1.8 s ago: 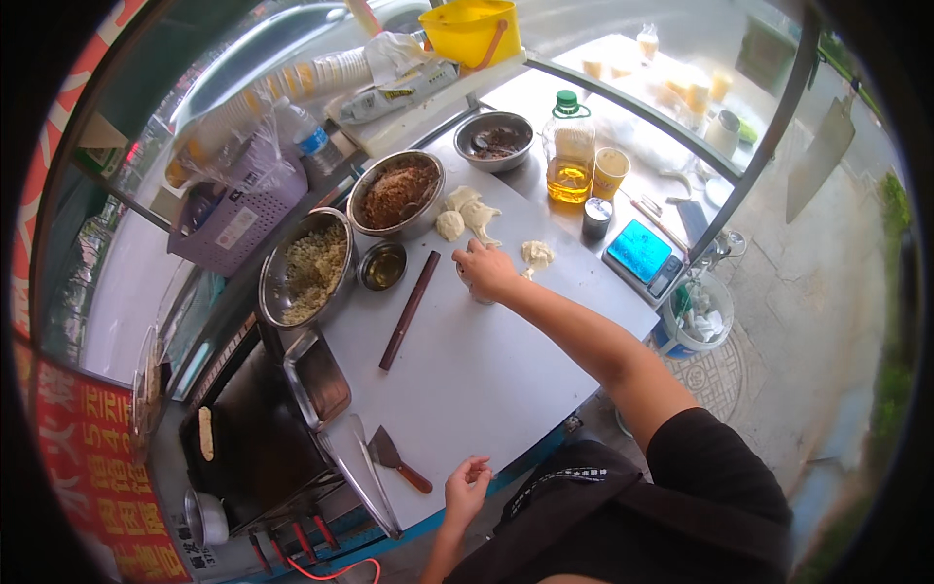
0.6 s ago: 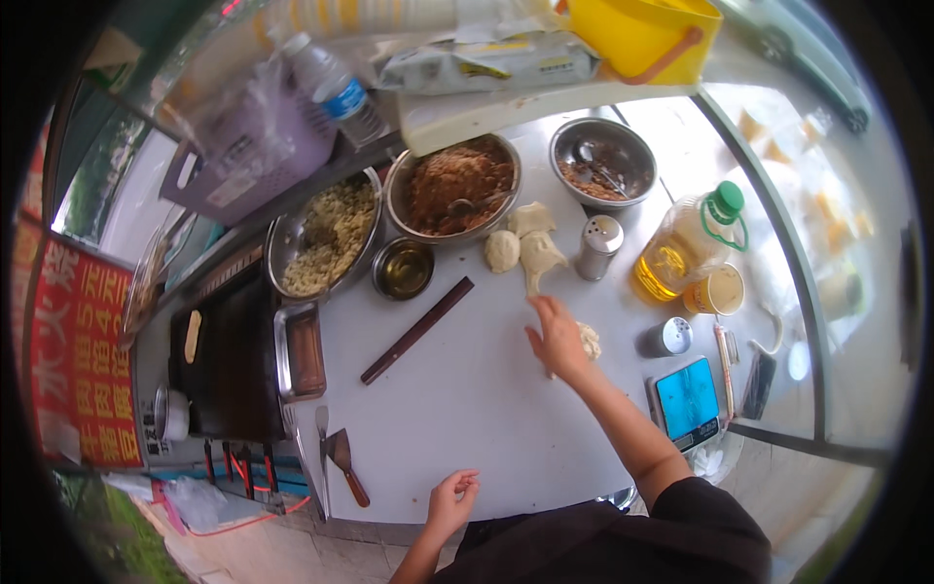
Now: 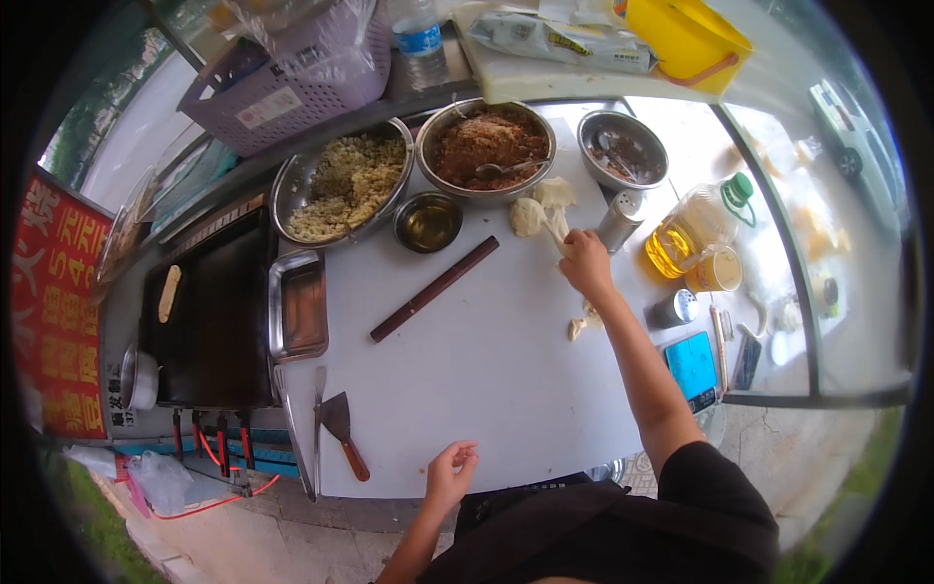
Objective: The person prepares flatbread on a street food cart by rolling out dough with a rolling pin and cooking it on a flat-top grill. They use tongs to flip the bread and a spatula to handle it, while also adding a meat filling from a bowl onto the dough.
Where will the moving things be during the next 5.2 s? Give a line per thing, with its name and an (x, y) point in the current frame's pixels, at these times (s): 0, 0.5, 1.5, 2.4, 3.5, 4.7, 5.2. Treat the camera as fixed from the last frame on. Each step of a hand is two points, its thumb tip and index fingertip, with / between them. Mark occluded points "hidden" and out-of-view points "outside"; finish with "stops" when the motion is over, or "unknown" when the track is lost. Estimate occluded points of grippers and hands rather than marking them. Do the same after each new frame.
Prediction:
piece of dough: (563, 241) (479, 416) (418, 421) (403, 469) (473, 401) (490, 400) (474, 391)
dark wooden rolling pin: (435, 289) (435, 289) (435, 289) (435, 289) (435, 289) (435, 289) (473, 382)
left hand: (476, 456)/(475, 443) (472, 391)/(495, 380) (401, 401)/(420, 390) (393, 449)/(416, 446) (426, 406)/(436, 399) (495, 394)/(483, 367) (452, 408)/(431, 377)
right hand: (565, 260)/(567, 243) (468, 430)/(478, 395) (403, 392)/(398, 345) (436, 404)/(437, 368) (443, 389)/(459, 345) (486, 354)/(478, 324) (495, 385)/(477, 369)

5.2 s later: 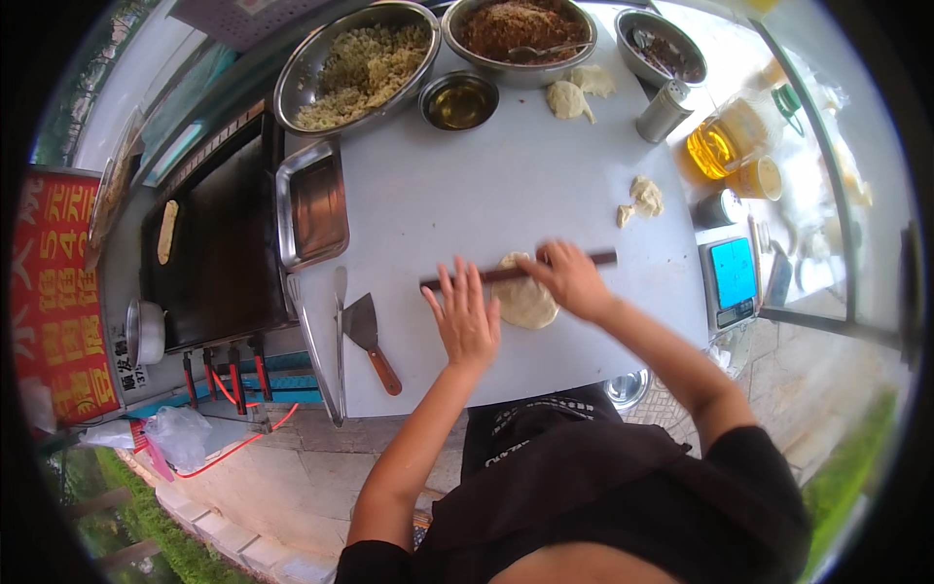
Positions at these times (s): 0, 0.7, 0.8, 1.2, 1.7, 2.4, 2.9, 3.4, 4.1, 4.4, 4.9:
piece of dough: (525, 292) (525, 292) (525, 292) (525, 292) (525, 292) (532, 288) (543, 312) (529, 297) (514, 277) stops
dark wooden rolling pin: (518, 272) (530, 323) (527, 284) (530, 299) (523, 277) (539, 363) (580, 270) (530, 345) (521, 302) (518, 293) (519, 260)
left hand: (497, 301)/(473, 266) (511, 344)/(491, 304) (507, 284)/(487, 244) (512, 315)/(489, 277) (500, 267)/(478, 234) (520, 246)/(497, 220) (535, 273)/(525, 266) (492, 298)/(496, 285) (512, 288)/(490, 253) (507, 283)/(484, 247) (505, 251)/(483, 214)
right hand: (543, 275)/(523, 257) (535, 355)/(553, 306) (530, 288)/(549, 240) (538, 325)/(556, 275) (525, 284)/(545, 233) (590, 387)/(583, 362) (574, 314)/(572, 293) (559, 366)/(563, 345) (528, 309)/(546, 262) (527, 303)/(547, 254) (529, 258)/(552, 214)

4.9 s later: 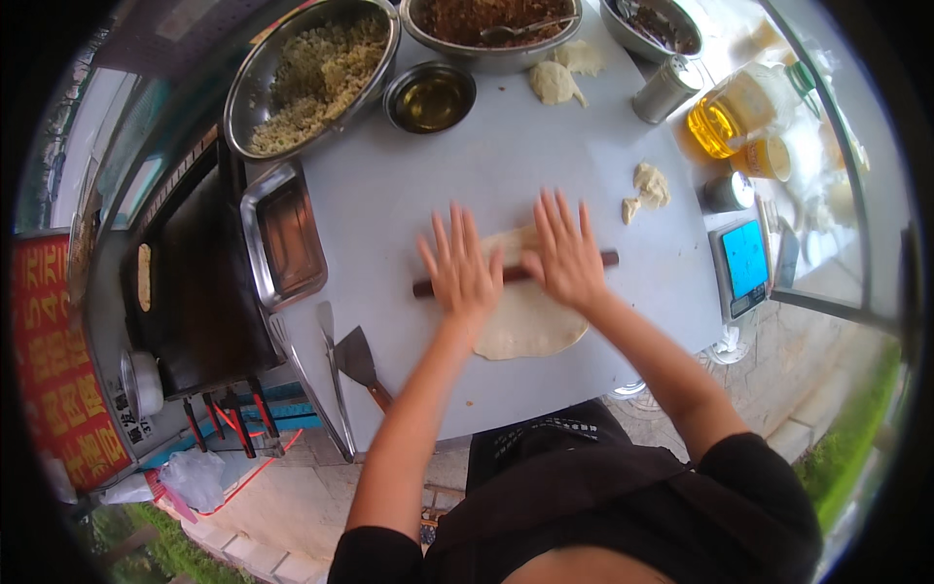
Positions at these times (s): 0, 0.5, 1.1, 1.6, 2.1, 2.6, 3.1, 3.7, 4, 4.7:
dark wooden rolling pin: (515, 273) (505, 237) (525, 354) (528, 306) (522, 300) (481, 282) (493, 285) (539, 300) (583, 332) (521, 227)
left hand: (498, 263)/(468, 225) (483, 214)/(468, 192) (512, 365)/(493, 335) (538, 334)/(488, 325) (507, 332)/(462, 320) (453, 308)/(411, 296) (479, 315)/(436, 294) (520, 325)/(480, 300) (591, 369)/(557, 344) (569, 199)/(559, 159)
right hand: (526, 270)/(546, 217) (512, 226)/(530, 173) (547, 365)/(540, 330) (527, 290)/(510, 239) (510, 286)/(492, 236) (452, 263)/(435, 221) (475, 269)/(463, 211) (524, 288)/(511, 231) (607, 319)/(586, 288) (563, 259)/(581, 221)

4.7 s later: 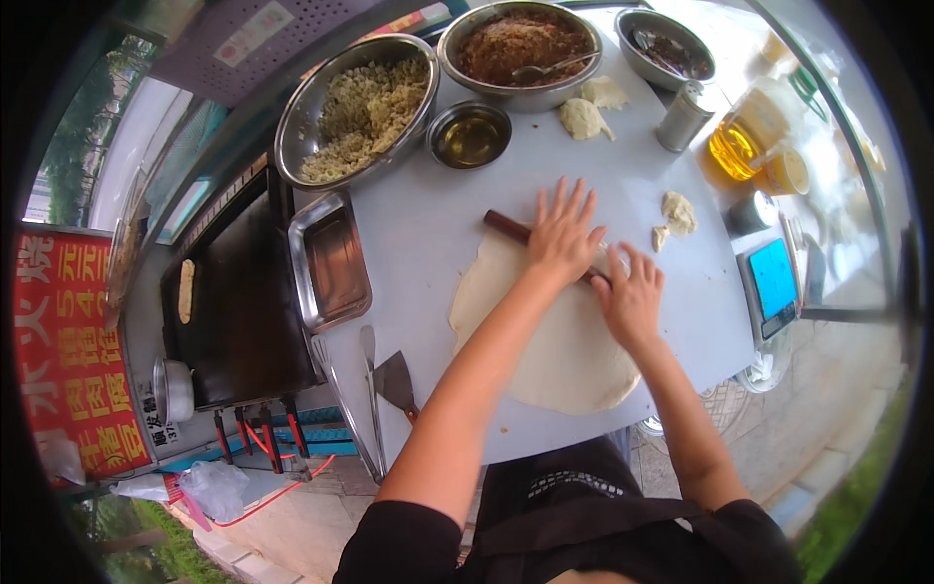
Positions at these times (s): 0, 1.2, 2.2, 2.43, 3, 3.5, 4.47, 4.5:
dark wooden rolling pin: (560, 255) (544, 301) (550, 353) (539, 366) (555, 308) (567, 259) (502, 373) (502, 373)
left hand: (605, 228)/(594, 190) (553, 323)/(551, 281) (556, 380)/(560, 338) (552, 343)/(558, 305) (567, 299)/(563, 258) (637, 219)/(632, 185) (314, 458)/(290, 446) (302, 453)/(279, 443)
right hand: (600, 286)/(616, 249) (551, 359)/(584, 314) (568, 383)/(611, 346) (565, 376)/(611, 343) (585, 332)/(587, 304) (604, 308)/(606, 274) (382, 441)/(392, 396) (376, 438)/(385, 393)

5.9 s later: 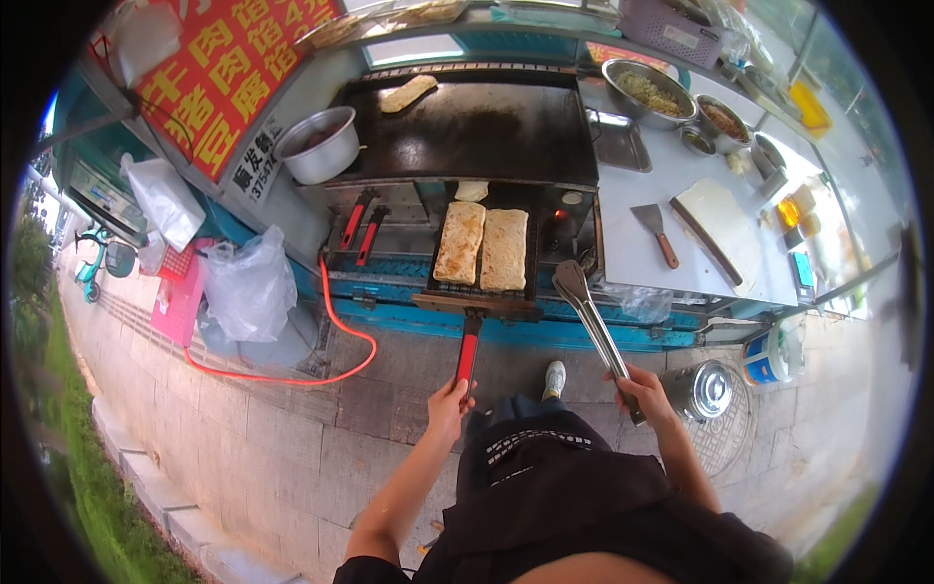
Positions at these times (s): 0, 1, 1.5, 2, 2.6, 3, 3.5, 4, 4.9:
metal tongs: (600, 340) (585, 320) (567, 337) (558, 326) (567, 231) (562, 308) (543, 328) (587, 331) (495, 158)
grill drawer with red handle: (483, 257) (479, 292) (481, 292) (480, 287) (483, 283) (482, 286) (483, 285) (486, 277) (487, 274)
browned rectangular flatbread: (460, 242) (460, 242) (460, 242) (460, 242) (460, 242) (460, 242) (480, 289) (489, 298) (489, 298)
lightly browned rectangular flatbread: (504, 250) (504, 250) (504, 250) (496, 278) (512, 206) stops
left hand: (465, 379)/(468, 374) (460, 435)/(460, 425) (458, 436)/(459, 427) (459, 436)/(459, 427) (456, 438)/(456, 430) (461, 439)/(460, 431) (460, 437)/(461, 428) (459, 436)/(461, 428) (466, 434)/(467, 423)
right hand: (622, 382)/(610, 375) (602, 353)/(598, 337) (591, 372)/(592, 352) (586, 346)/(575, 336) (590, 242)/(579, 242) (594, 320)/(583, 318) (573, 343)/(561, 337) (620, 347)/(607, 343) (495, 152)/(491, 150)

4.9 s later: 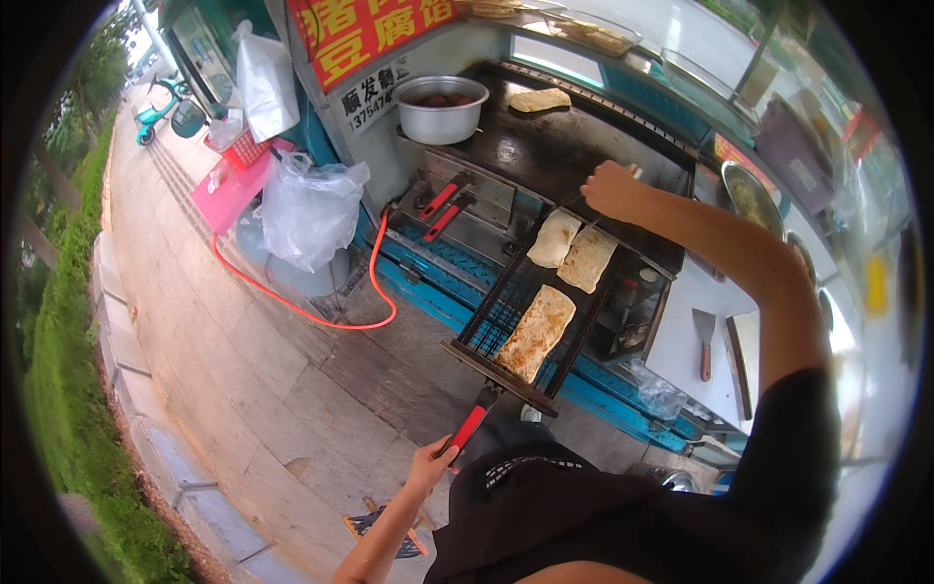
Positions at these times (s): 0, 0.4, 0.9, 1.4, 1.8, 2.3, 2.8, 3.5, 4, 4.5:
metal tongs: (598, 206) (567, 206) (600, 213) (713, 329) (659, 310) (561, 148) (559, 131) outside outside (544, 48)
grill drawer with red handle: (543, 310) (542, 308) (544, 310) (567, 258) (565, 244) (562, 278) stops
golden oblong flatbread: (540, 101) (540, 101) (540, 101) (540, 101) (540, 101) (540, 101) (544, 103) (523, 11) stops
left hand: (456, 447)/(459, 436) (457, 448)/(460, 437) (457, 445)/(460, 435) (516, 341)/(516, 338) (545, 293)/(544, 292) (508, 294)/(515, 293) (422, 239)/(433, 239) (408, 218)/(422, 224) (417, 229)/(429, 231) (444, 225)/(453, 232)
right hand: (604, 202)/(601, 198) (576, 199)/(575, 198) (614, 198)/(606, 189) (708, 376)/(720, 356) (677, 359)/(669, 340) (566, 162)/(562, 163) (563, 146)/(564, 143) outside/(577, 2) outside (559, 77)/(553, 76)

